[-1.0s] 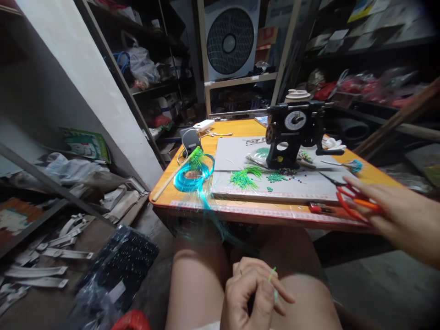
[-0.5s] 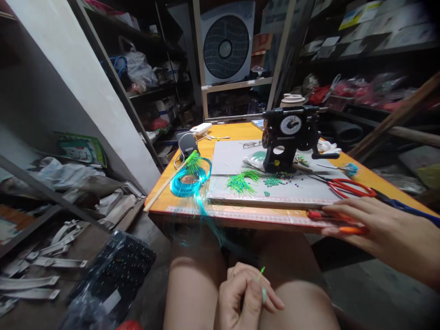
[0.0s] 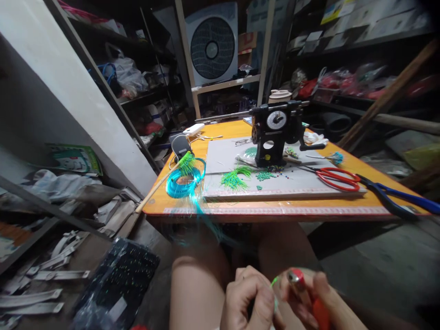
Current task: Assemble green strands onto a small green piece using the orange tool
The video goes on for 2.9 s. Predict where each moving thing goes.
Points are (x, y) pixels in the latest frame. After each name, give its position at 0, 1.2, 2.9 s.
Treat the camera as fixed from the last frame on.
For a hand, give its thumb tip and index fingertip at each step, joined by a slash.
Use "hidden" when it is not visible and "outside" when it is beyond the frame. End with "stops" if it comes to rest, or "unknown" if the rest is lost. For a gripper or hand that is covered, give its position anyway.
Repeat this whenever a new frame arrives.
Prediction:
red lighter: (298, 282) (286, 289) (318, 204)
orange tool: (321, 313) (305, 323) (326, 310)
small green piece with strands: (275, 281) (277, 287) (275, 272)
left hand: (266, 284)/outside (273, 288)/outside (272, 268)/(274, 255)
right hand: (304, 268)/(283, 300) (280, 268)/(286, 324) (281, 279)/(278, 282)

